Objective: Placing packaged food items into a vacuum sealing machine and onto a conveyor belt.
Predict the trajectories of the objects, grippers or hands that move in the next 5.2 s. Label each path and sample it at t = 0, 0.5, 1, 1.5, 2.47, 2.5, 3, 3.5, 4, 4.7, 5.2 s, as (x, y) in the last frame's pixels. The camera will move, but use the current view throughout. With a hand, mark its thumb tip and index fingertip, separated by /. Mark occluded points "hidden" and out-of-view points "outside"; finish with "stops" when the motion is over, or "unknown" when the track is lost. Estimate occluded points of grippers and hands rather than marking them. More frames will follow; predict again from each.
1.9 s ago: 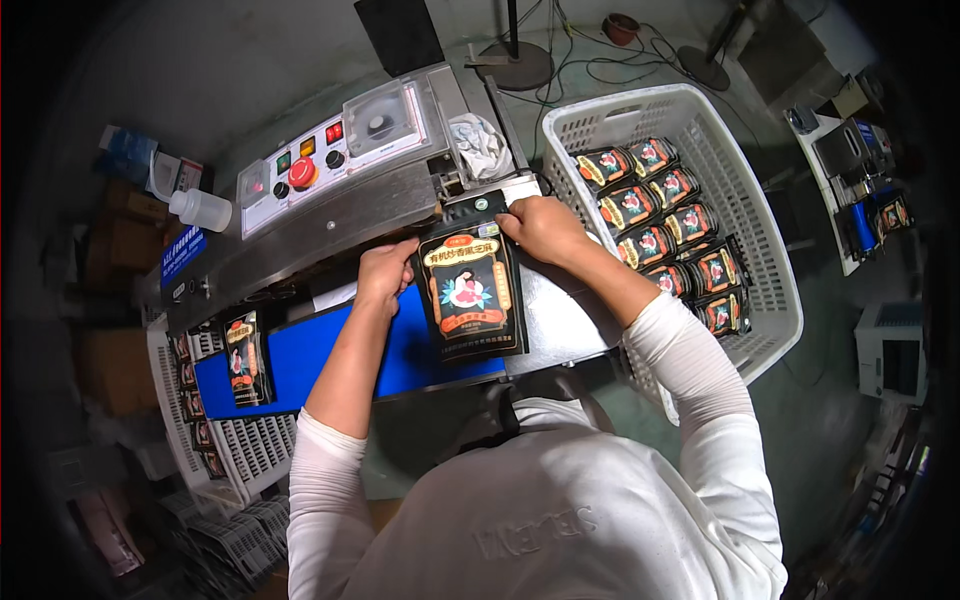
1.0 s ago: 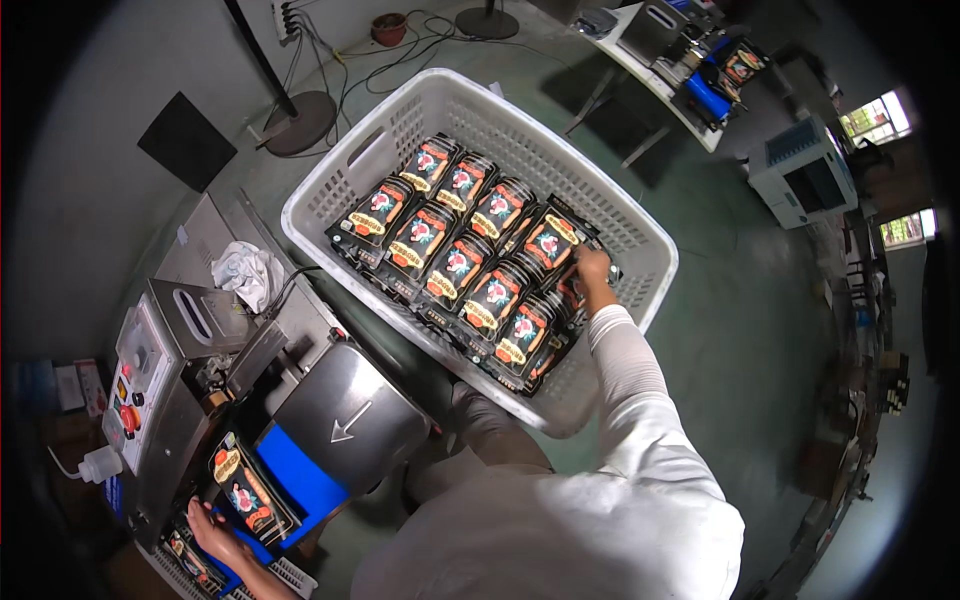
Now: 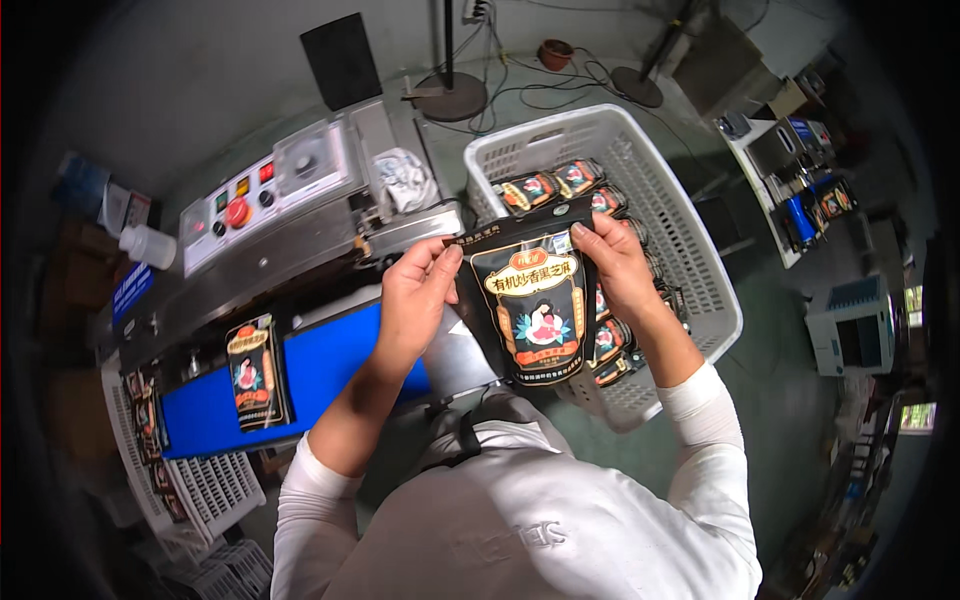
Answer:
black sesame pouch: (534, 300) (465, 312) (438, 302) (403, 314) (245, 388) stops
black sesame pouch: (654, 319) (654, 319) (654, 319) (654, 319) (653, 321) (653, 323) (673, 258) (469, 315) (430, 303) (395, 310) (355, 330)
left hand: (457, 252)/(463, 246) (396, 263)/(403, 276) (374, 258)/(374, 275) (343, 276)/(338, 291) (264, 308)/(268, 305) (275, 306)/(281, 304) (447, 249)/(455, 248) (417, 260)/(424, 282) (384, 253)/(381, 279) (348, 270)/(344, 292) (299, 290)/(297, 309)
right hand: (575, 227)/(559, 229) (484, 234)/(495, 250) (455, 234)/(475, 245) (417, 249)/(437, 255) (666, 325)/(659, 326) (668, 326)/(660, 325) (694, 261)/(690, 272) (525, 240)/(535, 265) (469, 228)/(488, 244) (424, 243)/(441, 251) (396, 268)/(410, 271)

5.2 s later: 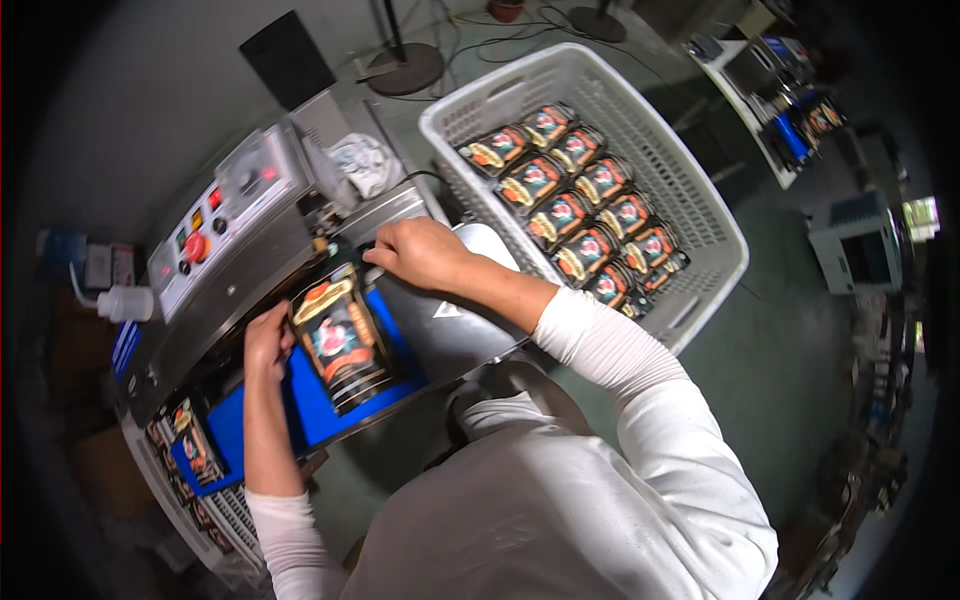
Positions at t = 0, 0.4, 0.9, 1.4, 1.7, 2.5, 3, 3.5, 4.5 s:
black sesame pouch: (341, 333) (312, 343) stops
black sesame pouch: (495, 148) (495, 148) (497, 151) (602, 106) (534, 237) (420, 316) (398, 298) (366, 318) (193, 434)
left hand: (283, 298)/(286, 318) (234, 351)/(246, 352) (257, 414)/(268, 412) (469, 207)/(489, 215) (425, 213)/(439, 210) (370, 251)/(381, 265) (355, 255)/(360, 274) unknown
right hand: (373, 257)/(390, 256) (578, 190)/(581, 201) (520, 138)/(532, 135) (656, 156)/(658, 168) (604, 307)/(602, 307) (477, 225)/(487, 229) (442, 214)/(458, 219) (411, 230)/(424, 233) (519, 172)/(522, 170)

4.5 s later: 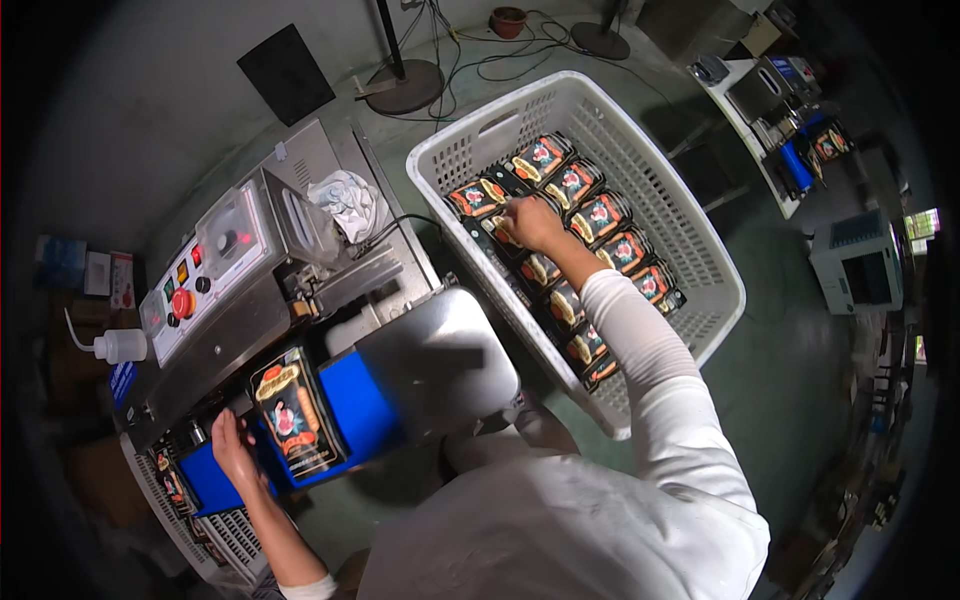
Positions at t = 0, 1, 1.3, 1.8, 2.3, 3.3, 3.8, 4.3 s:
black sesame pouch: (513, 228) (545, 236) (546, 207) (393, 394) (359, 378) (317, 395) (193, 480) (193, 480)
black sesame pouch: (543, 267) (543, 267) (543, 267) (543, 267) (543, 267) (543, 267) (540, 269) (539, 229)
left hand: (225, 409)/(232, 409) (290, 382)/(301, 384) (380, 325)/(383, 307) (361, 320)/(372, 330) (336, 315)/(344, 333) (276, 352)/(282, 367) (237, 431)/(247, 430) (298, 357)/(309, 355)
right hand: (506, 216)/(510, 213) (542, 200)/(540, 203) (603, 149)/(601, 160) (462, 286)/(474, 300) (416, 281)/(439, 283) (362, 322)/(380, 319) (527, 262)/(526, 246) (542, 218)/(549, 218)

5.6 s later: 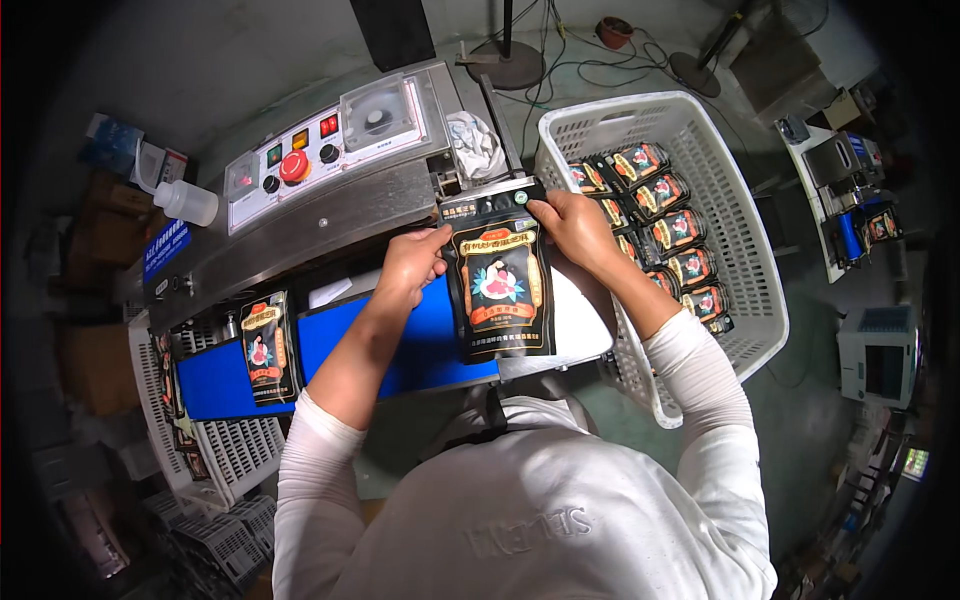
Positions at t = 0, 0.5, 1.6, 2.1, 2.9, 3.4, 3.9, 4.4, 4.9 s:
black sesame pouch: (499, 273) (467, 286) (248, 353) stops
black sesame pouch: (652, 288) (652, 288) (627, 307) (670, 234) (513, 275) (492, 275) (451, 286) (282, 340) (282, 340)
black sesame pouch: (663, 326) (663, 326) (663, 326) (663, 326) (663, 326) (663, 326) (663, 326) (663, 326) (648, 349)
left hand: (449, 226)/(450, 241) (413, 240)/(411, 256) (341, 289)/(351, 292) (546, 240)/(552, 228) (460, 229)/(460, 251) (440, 231)/(434, 255) (404, 247)/(399, 266) (308, 273)/(315, 280) (396, 265)/(405, 270)
right hand: (535, 205)/(551, 218) (491, 212)/(506, 219) (621, 295)/(617, 280) (698, 185)/(689, 186) (548, 219)/(568, 236) (523, 217)/(544, 233) (483, 233)/(507, 241) (657, 310)/(661, 302) (634, 336)/(630, 327)

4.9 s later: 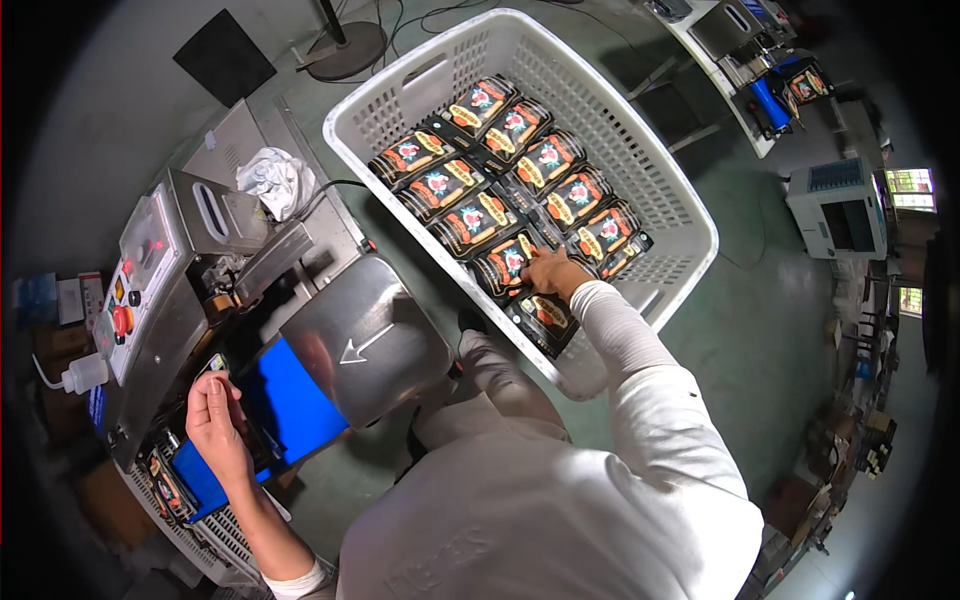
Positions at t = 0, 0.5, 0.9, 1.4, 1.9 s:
black sesame pouch: (547, 310) (534, 196) (323, 386) (283, 361) (278, 360)
left hand: (210, 378)/(224, 374) (278, 329)/(292, 310) (285, 310)/(300, 322) (260, 298)/(272, 314) (250, 307)/(262, 326)
right hand: (537, 293)/(532, 283) (598, 140)/(591, 149) (396, 256)/(401, 262) (331, 256)/(364, 257) (317, 267)/(345, 266)

